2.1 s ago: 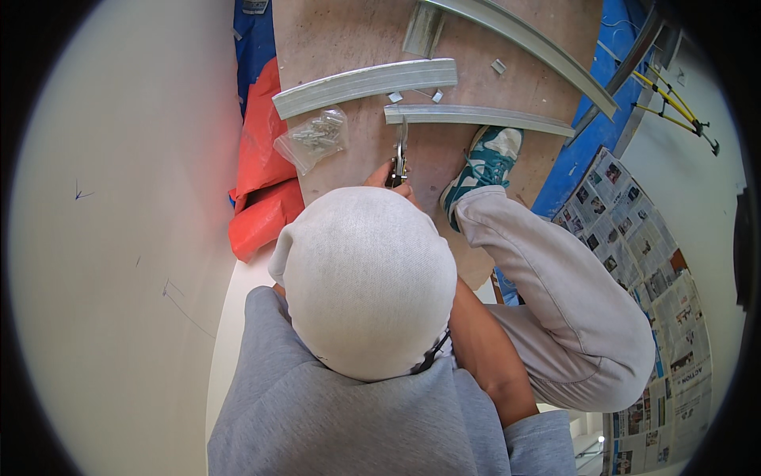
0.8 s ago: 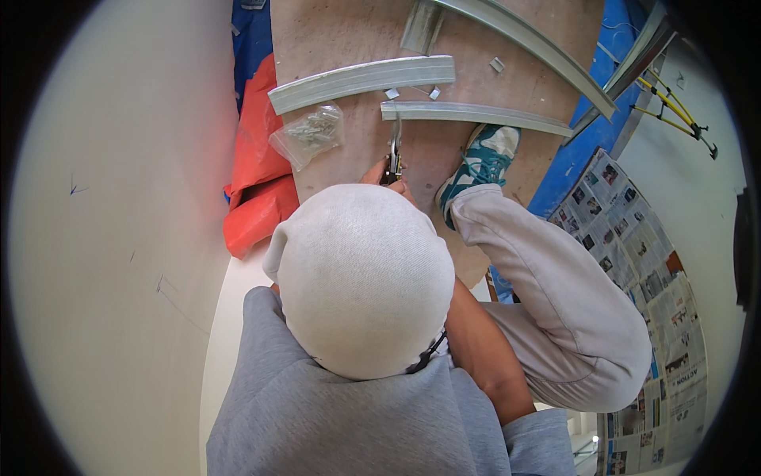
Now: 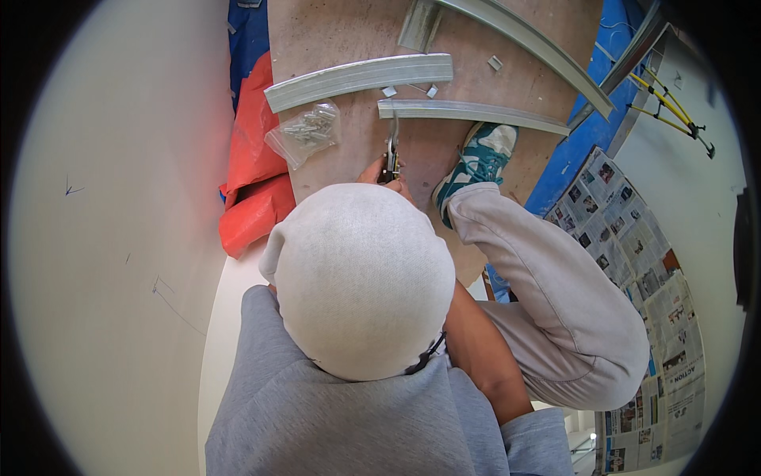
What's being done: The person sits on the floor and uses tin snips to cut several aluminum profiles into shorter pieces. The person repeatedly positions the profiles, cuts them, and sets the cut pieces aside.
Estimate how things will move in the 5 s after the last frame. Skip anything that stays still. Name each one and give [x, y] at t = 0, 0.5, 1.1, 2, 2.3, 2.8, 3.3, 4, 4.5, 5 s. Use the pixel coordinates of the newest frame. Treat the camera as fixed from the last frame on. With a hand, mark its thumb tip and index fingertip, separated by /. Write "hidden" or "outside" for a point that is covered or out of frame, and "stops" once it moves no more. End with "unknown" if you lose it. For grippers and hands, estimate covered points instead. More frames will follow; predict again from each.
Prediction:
left hand: [396, 186]/[400, 166] [397, 186]/[401, 166] [396, 187]/[398, 166] [401, 187]/[402, 166] [398, 186]/[398, 165] [400, 187]/[402, 167] [400, 186]/[402, 166] [394, 218]/[392, 200] unknown
right hand: [367, 206]/[392, 172] [368, 207]/[393, 173] [368, 207]/[392, 174] [368, 208]/[391, 176] [369, 207]/[392, 176] [369, 208]/[391, 177] [370, 207]/[391, 177] [368, 208]/[380, 192] [369, 207]/[378, 192] [367, 207]/[387, 195]

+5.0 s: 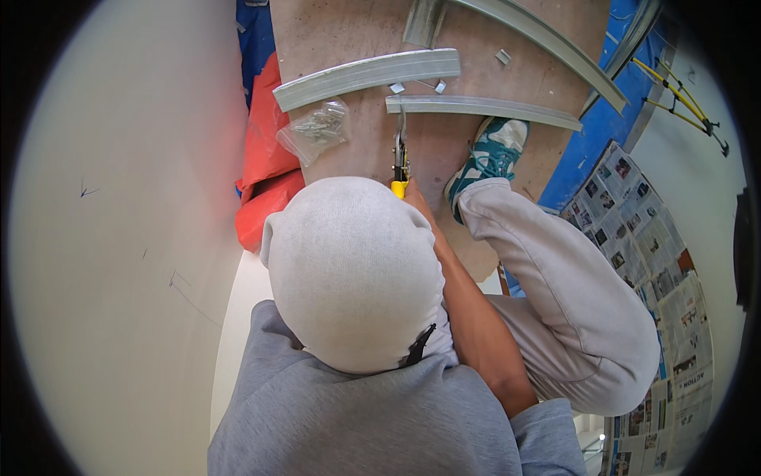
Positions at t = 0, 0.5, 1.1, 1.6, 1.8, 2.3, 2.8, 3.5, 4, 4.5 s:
yellow-handled tin snips: [401, 164] [399, 164] [399, 163] [399, 163] [397, 161] [401, 164] [399, 161] [416, 176] [420, 181] [436, 134]
short silver metal profile: [485, 106] [485, 106] [485, 106] [485, 106] [485, 106] [485, 106] [485, 106] [487, 108] [490, 109] outside
right hand: [379, 202]/[399, 190] [378, 201]/[401, 188] [381, 198]/[402, 189] [384, 194]/[398, 188] [383, 189]/[396, 191] [384, 192]/[396, 188] [384, 193]/[392, 193] [394, 203]/[404, 196] [400, 201]/[419, 193] [407, 180]/[422, 157]

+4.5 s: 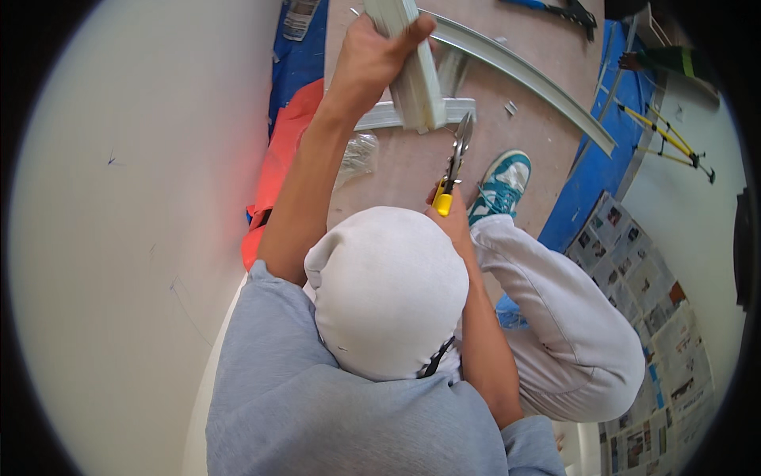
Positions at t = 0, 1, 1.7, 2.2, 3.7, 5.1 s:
yellow-handled tin snips: [452, 173] [431, 164] [429, 166] [424, 172] [416, 163] [489, 249]
short silver metal profile: [400, 36] [353, 19] [352, 22] [355, 22] [347, 6] hidden
left hand: [431, 34]/[410, 26] outside outside outside [389, 1]/outside unknown
right hand: [424, 211]/[437, 193] [414, 210]/[430, 178] [409, 213]/[429, 184] [400, 217]/[420, 196] [403, 204]/[420, 184] [673, 243]/[683, 242]

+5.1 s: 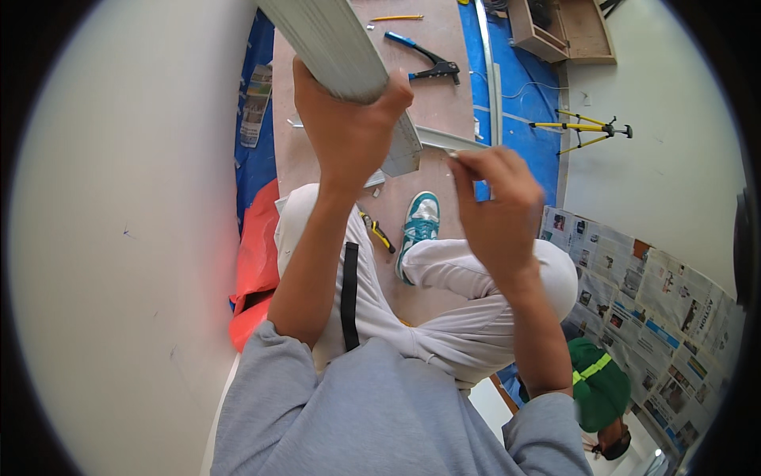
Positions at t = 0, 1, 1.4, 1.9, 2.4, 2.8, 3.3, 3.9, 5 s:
yellow-handled tin snips: [376, 230] [376, 230] [376, 230] [376, 230] [376, 230] [376, 230] [369, 225] [364, 222] [481, 197]
short silver metal profile: [347, 65] [349, 86] [426, 51] [489, 67] [440, 81] [409, 97] [347, 105] [374, 103] [386, 108]
left hand: [400, 74]/[357, 56] [378, 74]/[353, 75] [431, 129]/[410, 82] [440, 150]/[431, 103] [404, 121]/[390, 82] [392, 117]/[398, 72] [343, 123]/[345, 76] [410, 121]/[374, 85] [423, 117]/[396, 102]
right hand: [457, 164]/[462, 159] [450, 177]/[447, 156] [499, 78]/[505, 51] [496, 74]/[500, 69] [472, 83]/[465, 76] [422, 118]/[419, 107] [363, 249]/[385, 222] [347, 245]/[358, 235] [462, 253]/[456, 199]

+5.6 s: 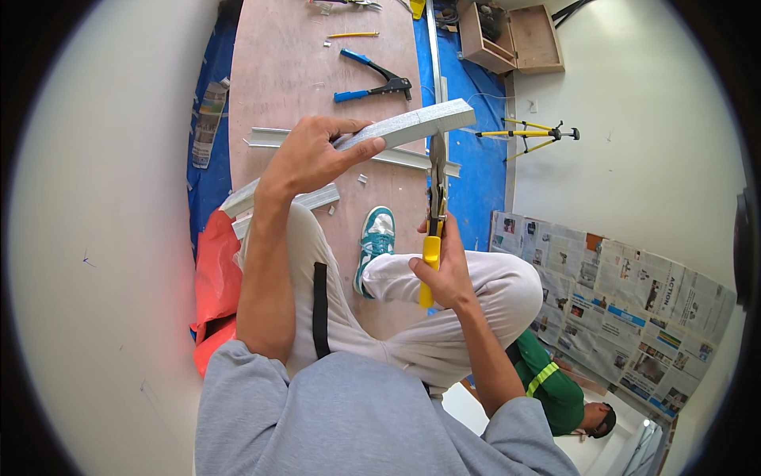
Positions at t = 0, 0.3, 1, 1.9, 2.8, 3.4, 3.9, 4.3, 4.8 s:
yellow-handled tin snips: [435, 220] [440, 213] [438, 220] [439, 218] [432, 222] [468, 213] [438, 231] [405, 257] [398, 264]
short silver metal profile: [347, 145] [348, 148] [338, 151] [334, 153] [326, 157] [351, 148] [372, 177] [359, 209] [358, 210]
left hand: [380, 145]/[366, 131] [375, 150]/[362, 138] [375, 153]/[357, 146] [368, 153]/[352, 146] [362, 157]/[344, 152] [391, 149]/[363, 152] [411, 189]/[391, 173] [389, 212]/[380, 208] [386, 213]/[378, 210]
right hand: [410, 261]/[433, 213] [416, 259]/[439, 207] [423, 268]/[437, 212] [425, 268]/[430, 228] [416, 267]/[423, 234] [460, 256]/[459, 234] [432, 247]/[428, 237] [401, 272]/[399, 265] [396, 276]/[394, 267]

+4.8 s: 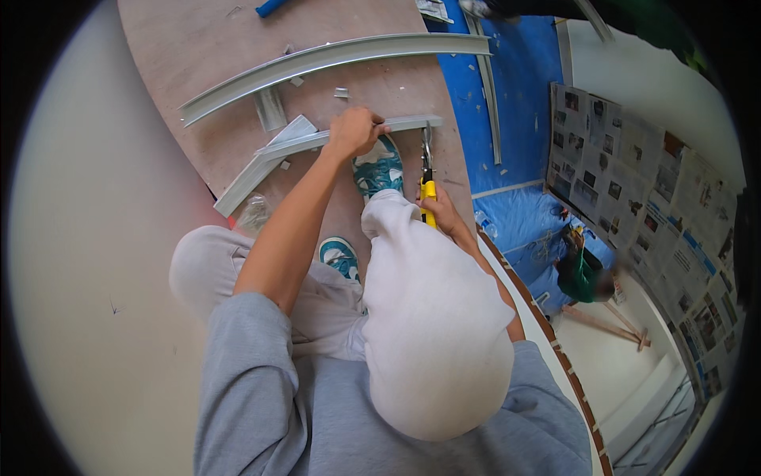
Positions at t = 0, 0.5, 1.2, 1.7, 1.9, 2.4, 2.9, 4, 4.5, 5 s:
yellow-handled tin snips: [427, 177] [427, 182] [430, 178] [432, 169] [433, 168] [430, 157] [423, 169] [430, 170] stops
left hand: [387, 126]/[378, 122] [396, 133]/[392, 120] [395, 129]/[395, 121] [396, 127]/[389, 120] [395, 126]/[387, 120] [389, 121]/[381, 113] [384, 127]/[379, 117] [384, 128]/[378, 117] [453, 176]/[431, 178] [450, 178]/[436, 173]
right hand: [421, 201]/[419, 186] [419, 205]/[419, 188] [422, 201]/[422, 186] [426, 192]/[425, 173] [428, 191]/[426, 171] [424, 182]/[423, 164] [417, 192]/[419, 173] [427, 196]/[422, 176] stops

